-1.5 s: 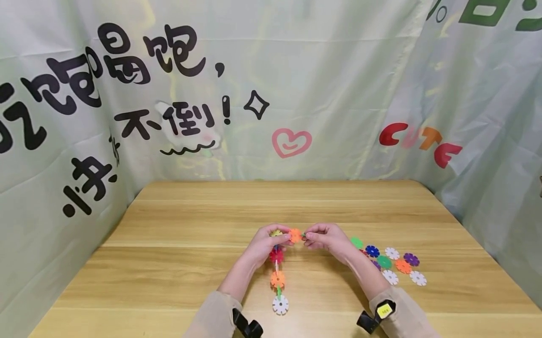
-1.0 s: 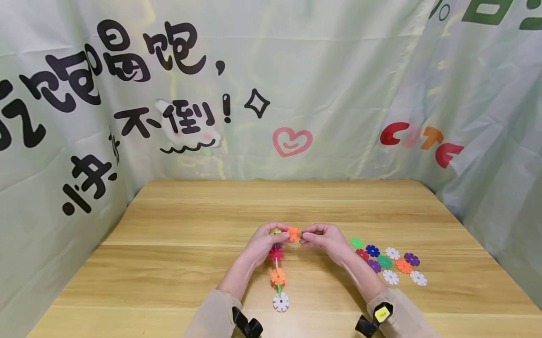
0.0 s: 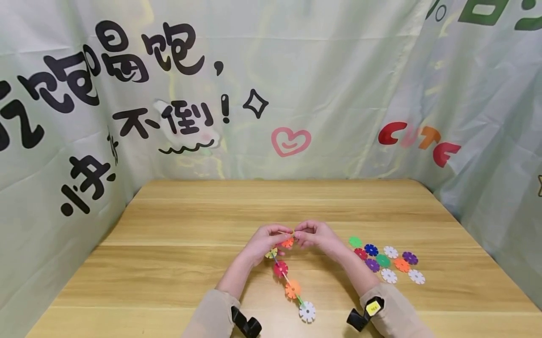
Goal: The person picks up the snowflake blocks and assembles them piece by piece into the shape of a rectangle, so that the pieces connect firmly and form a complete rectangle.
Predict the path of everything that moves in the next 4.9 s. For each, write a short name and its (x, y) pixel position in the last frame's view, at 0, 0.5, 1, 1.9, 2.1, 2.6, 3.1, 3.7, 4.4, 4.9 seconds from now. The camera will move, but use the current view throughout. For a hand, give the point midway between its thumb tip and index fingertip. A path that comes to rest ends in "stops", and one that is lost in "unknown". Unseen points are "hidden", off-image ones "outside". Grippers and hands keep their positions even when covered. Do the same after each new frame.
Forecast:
light green snowflake block: (355, 242) (355, 242) (354, 242) (353, 242) (354, 241) (353, 241) (337, 231) (312, 227) (303, 226) (301, 226)
right hand: (299, 235) (301, 233) (331, 226) (358, 241) (359, 244) (359, 242) (341, 232) (316, 227) (307, 224) (306, 226)

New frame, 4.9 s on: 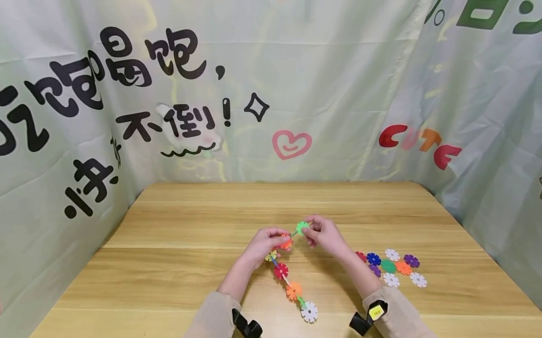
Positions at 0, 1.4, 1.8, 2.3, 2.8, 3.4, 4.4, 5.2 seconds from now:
light green snowflake block: (302, 228) (300, 230) (299, 231) (295, 233) (291, 233) (282, 229) (272, 226) (274, 229)
red snowflake block: (361, 257) (361, 257) (361, 257) (361, 257) (361, 257) (361, 257) (359, 256) (337, 235)
left hand: (295, 238) (294, 239) (294, 240) (297, 238) (295, 233) (286, 231) (278, 227) (280, 228)
right hand: (307, 228) (304, 230) (303, 231) (300, 231) (304, 232) (345, 233) (363, 259) (340, 233)

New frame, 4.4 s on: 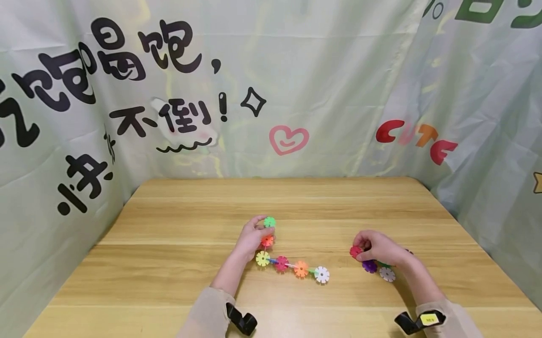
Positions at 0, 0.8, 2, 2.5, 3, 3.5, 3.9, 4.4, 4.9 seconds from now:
red snowflake block: (357, 252) (335, 231) (286, 224) (283, 226) (283, 226) (285, 228) (285, 229) (283, 230) (281, 231)
right hand: (360, 254) (337, 229) (292, 224) (289, 228) (289, 228) stops

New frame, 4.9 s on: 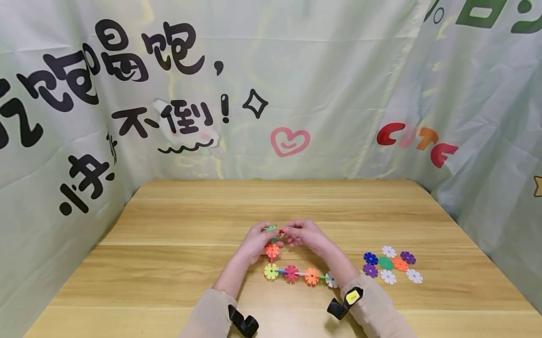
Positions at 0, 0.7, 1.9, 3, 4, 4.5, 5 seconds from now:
blue snowflake block: (370, 258) (370, 258) (370, 258) (371, 257) (351, 237) (321, 227) (300, 226)
right hand: (287, 232) (296, 231) (370, 241) (375, 260) (353, 239) (323, 227) (302, 225)

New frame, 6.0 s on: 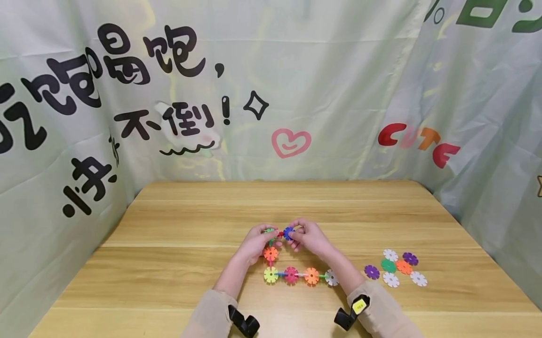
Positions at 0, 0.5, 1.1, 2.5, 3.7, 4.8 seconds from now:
white snowflake block: (390, 255) (390, 255) (390, 255) (389, 254) (348, 236) (297, 234)
right hand: (292, 234) (291, 234) (311, 227) (396, 256) (352, 234) (301, 232)

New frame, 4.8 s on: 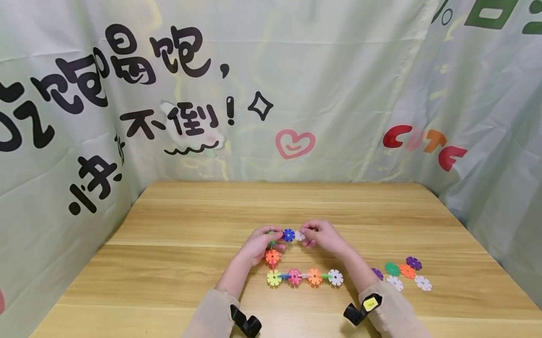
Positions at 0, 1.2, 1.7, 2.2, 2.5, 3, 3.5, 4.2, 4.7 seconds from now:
right hand: (304, 234) (304, 236) (305, 236) (305, 239) (304, 236) (335, 229) (384, 233) (422, 252) (419, 264)

